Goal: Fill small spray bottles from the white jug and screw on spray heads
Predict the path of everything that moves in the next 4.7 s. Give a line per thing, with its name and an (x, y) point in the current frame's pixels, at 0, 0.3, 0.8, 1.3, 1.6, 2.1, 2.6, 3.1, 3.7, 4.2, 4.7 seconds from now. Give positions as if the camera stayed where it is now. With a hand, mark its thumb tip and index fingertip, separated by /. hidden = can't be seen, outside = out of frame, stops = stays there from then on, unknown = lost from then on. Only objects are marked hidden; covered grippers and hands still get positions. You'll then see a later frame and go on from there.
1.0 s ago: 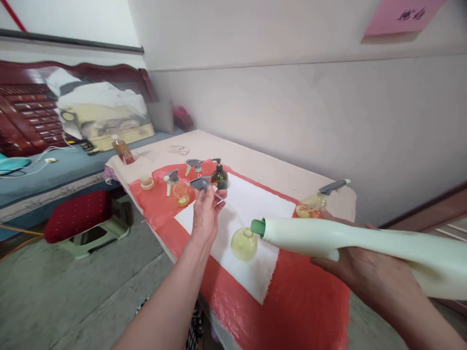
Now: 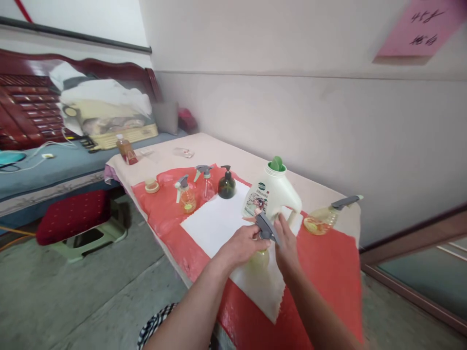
clear yellow spray bottle: (259, 259) (259, 260) (280, 253) (287, 255) (285, 255) (288, 267) (283, 271) (286, 272) (291, 276) (285, 284) (281, 266)
grey spray head with pink nozzle: (265, 227) (267, 230) (258, 210) (254, 205) (262, 211) (268, 214) (260, 212) (260, 213) (261, 215) (264, 218) (260, 213)
left hand: (273, 242)/(272, 242) (275, 247)/(273, 247) (273, 221)/(276, 220) (264, 215)/(266, 217) (274, 222)/(275, 223) (279, 224)/(283, 227) (272, 222)/(272, 227) (275, 222)/(277, 223) (276, 222)/(277, 228) (276, 229)/(278, 232) (272, 222)/(274, 224)

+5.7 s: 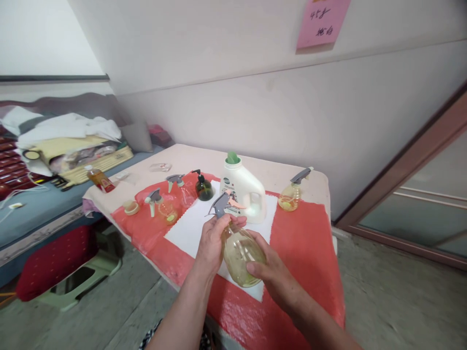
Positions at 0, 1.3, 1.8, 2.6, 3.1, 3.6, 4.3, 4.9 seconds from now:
clear yellow spray bottle: (243, 258) (297, 225) (315, 210) (310, 211) stops
grey spray head with pink nozzle: (223, 204) (319, 199) (336, 192) (327, 189) stops
clear yellow ribbed spray bottle: (168, 211) (168, 211) (168, 211) (168, 211) (168, 211) (164, 214) (232, 239) (246, 235)
grey spray head with pale green trigger: (154, 197) (154, 197) (154, 197) (154, 197) (154, 197) (151, 199) (213, 197) (232, 198)
left hand: (229, 214)/(236, 220) (252, 225)/(247, 214) (255, 226)/(249, 221) (248, 224)/(244, 221) (211, 211)/(212, 211) (160, 210)/(160, 206) (201, 210)/(202, 208) (224, 217)/(224, 214)
right hand: (248, 263)/(240, 233) (292, 229)/(304, 213) (312, 207)/(324, 201) (325, 208)/(338, 202) (309, 211)/(313, 206) (299, 215)/(302, 209) (251, 252)/(249, 223) (239, 253)/(251, 220)

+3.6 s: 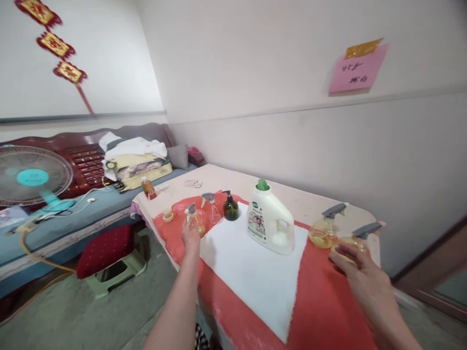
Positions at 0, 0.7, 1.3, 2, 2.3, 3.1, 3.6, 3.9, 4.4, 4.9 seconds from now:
clear yellow ribbed spray bottle: (196, 225) (258, 261) (272, 262) (266, 271) (263, 279) (265, 290) (261, 274) (263, 281) (271, 280) (262, 272)
grey spray head with pale green trigger: (190, 210) (245, 217) (261, 221) (252, 227) (252, 226) (261, 231) (250, 226) (252, 227) (248, 226) (242, 224)
left hand: (197, 220)/(196, 217) (234, 226)/(234, 225) (254, 236)/(254, 234) (263, 240)/(263, 236) (261, 239)/(264, 236) (265, 244)/(271, 243) (262, 240)/(263, 236) (260, 240)/(261, 236) (255, 234)/(259, 233) (253, 233)/(254, 230)
right hand: (332, 251)/(337, 246) (279, 275)/(277, 248) (265, 277)/(278, 246) (264, 292)/(268, 251) (266, 293)/(262, 252) (270, 301)/(260, 270) (265, 286)/(262, 254) (265, 289)/(261, 249) (273, 281)/(264, 251) (261, 283)/(264, 250)

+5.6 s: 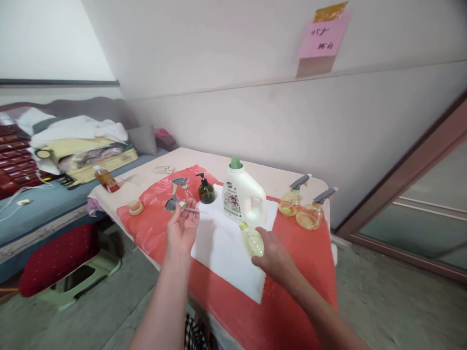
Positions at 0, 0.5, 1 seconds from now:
clear yellow ribbed spray bottle: (252, 242) (239, 245) (239, 247)
right hand: (257, 257)/(255, 229) (239, 257)/(244, 230) (252, 233)/(255, 222)

